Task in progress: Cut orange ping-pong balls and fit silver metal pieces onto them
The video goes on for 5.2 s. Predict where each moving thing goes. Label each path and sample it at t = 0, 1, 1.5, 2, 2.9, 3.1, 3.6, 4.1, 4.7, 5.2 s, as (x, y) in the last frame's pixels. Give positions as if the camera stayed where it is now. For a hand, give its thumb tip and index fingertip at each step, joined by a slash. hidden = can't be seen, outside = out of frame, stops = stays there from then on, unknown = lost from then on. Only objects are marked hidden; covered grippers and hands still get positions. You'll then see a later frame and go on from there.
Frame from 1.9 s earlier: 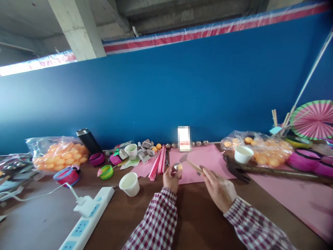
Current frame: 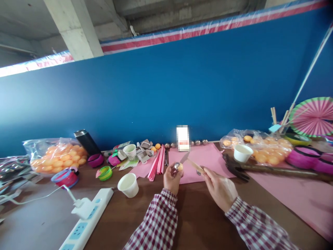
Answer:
small wooden-handled hammer: (197, 166) (198, 167) (196, 167) (195, 171) (194, 171) (195, 169) (194, 170) (212, 165) (214, 166) (223, 171)
orange ping-pong ball with silver metal pieces: (178, 167) (177, 166) (178, 167) (178, 169) (177, 170) (178, 170) (177, 169) (183, 166) (184, 168) (186, 170)
left hand: (182, 170)/(176, 163) (182, 170)/(176, 162) (183, 171)/(177, 162) (183, 171)/(178, 162) (183, 171)/(177, 166) (183, 172)/(177, 166) (182, 170)/(177, 165) (184, 169)/(182, 163) (179, 166)/(183, 166) (183, 168)/(186, 166)
right hand: (206, 174)/(202, 167) (206, 175)/(201, 167) (205, 175)/(201, 167) (205, 175)/(200, 168) (203, 177)/(199, 168) (202, 177)/(199, 167) (204, 176)/(199, 167) (220, 170)/(215, 164) (221, 169)/(216, 165) (208, 171)/(202, 168)

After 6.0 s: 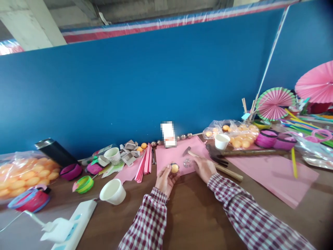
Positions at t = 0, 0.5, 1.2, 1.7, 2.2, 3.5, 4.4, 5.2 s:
orange ping-pong ball with silver metal pieces: (174, 168) (175, 168) (174, 168) (175, 168) (177, 168) (179, 169) stops
left hand: (170, 166)/(173, 162) (171, 166)/(173, 163) (171, 166)/(174, 163) (171, 165)/(172, 161) (173, 166)/(174, 162) (178, 170)/(178, 162) (179, 170)/(180, 162) (180, 171)/(181, 164)
right hand: (195, 162)/(192, 159) (196, 163)/(192, 161) (193, 166)/(195, 170) (197, 166)/(197, 170) (191, 165)/(190, 166) (184, 171)/(183, 173) (184, 173)/(185, 177) (184, 173)/(187, 172)

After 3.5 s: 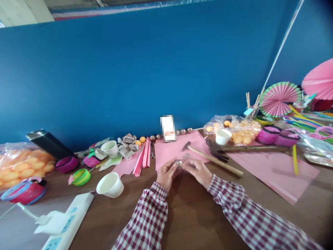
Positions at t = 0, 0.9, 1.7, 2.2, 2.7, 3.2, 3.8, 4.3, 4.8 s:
small wooden-handled hammer: (206, 156) (206, 156) (206, 156) (206, 156) (206, 156) (198, 152) (182, 155) (181, 154) (180, 158)
orange ping-pong ball with silver metal pieces: (178, 164) (179, 165) (181, 164) (179, 165) (179, 165) (172, 161) (162, 159) stops
left hand: (178, 164)/(178, 157) (178, 165)/(179, 157) (180, 165)/(181, 159) (178, 164)/(179, 158) (180, 165)/(180, 159) (169, 161)/(170, 156) (166, 160)/(161, 155) stops
right hand: (184, 165)/(183, 168) (184, 168)/(184, 172) (184, 168)/(186, 167) (183, 166)/(183, 163) (183, 166)/(182, 163) (206, 156)/(201, 154) (191, 161)/(187, 156) (192, 162)/(186, 151) (192, 163)/(185, 154)

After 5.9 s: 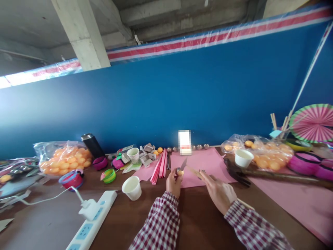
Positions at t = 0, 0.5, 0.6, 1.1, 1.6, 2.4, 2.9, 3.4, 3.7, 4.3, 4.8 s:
small wooden-handled hammer: (196, 172) (196, 171) (195, 173) (197, 174) (199, 175) (201, 171) (200, 168) (199, 172) (199, 171) (199, 171) (200, 166)
left hand: (182, 174)/(179, 167) (182, 176)/(179, 167) (182, 176)/(179, 169) (182, 175)/(178, 169) (181, 175)/(178, 169) (180, 166)/(180, 165) stops

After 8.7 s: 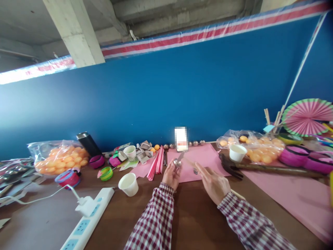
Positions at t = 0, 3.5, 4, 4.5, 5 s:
small wooden-handled hammer: (194, 165) hidden hidden hidden (218, 171)
orange ping-pong ball with silver metal pieces: (177, 163) (178, 168) (180, 168) (181, 166) (185, 168)
left hand: (174, 163)/(174, 159) (175, 167)/(178, 162) (177, 166)/(179, 162) (181, 167)/(180, 160) (185, 168)/(184, 161)

